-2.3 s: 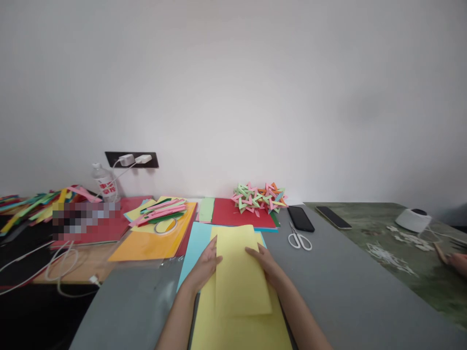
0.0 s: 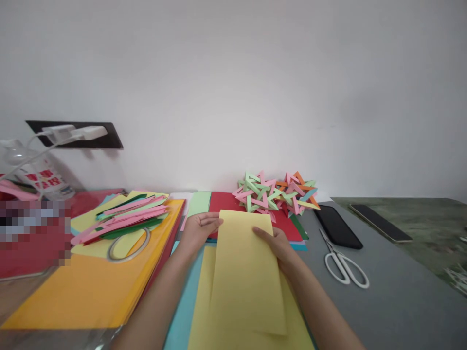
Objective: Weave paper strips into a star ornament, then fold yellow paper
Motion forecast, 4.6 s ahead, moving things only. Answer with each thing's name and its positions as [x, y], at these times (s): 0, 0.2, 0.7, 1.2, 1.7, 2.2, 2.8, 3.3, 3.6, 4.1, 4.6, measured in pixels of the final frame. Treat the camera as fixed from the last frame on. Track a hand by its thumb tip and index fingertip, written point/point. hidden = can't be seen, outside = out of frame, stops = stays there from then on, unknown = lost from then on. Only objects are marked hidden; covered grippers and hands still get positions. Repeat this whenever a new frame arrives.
folded yellow paper sheet: [247, 269] [247, 269] [248, 270] [248, 269] [248, 269] [248, 270] [245, 270] [244, 273] [245, 276] [245, 276] [242, 279]
right hand: [255, 229]/[251, 231] [255, 230]/[251, 231] [254, 229]/[251, 231] [255, 229]/[252, 230] [255, 229]/[252, 231] [258, 227]/[254, 229] [268, 221]/[263, 223] [268, 221]/[267, 220] [269, 220]/[265, 220] [326, 225]/[355, 233] unknown

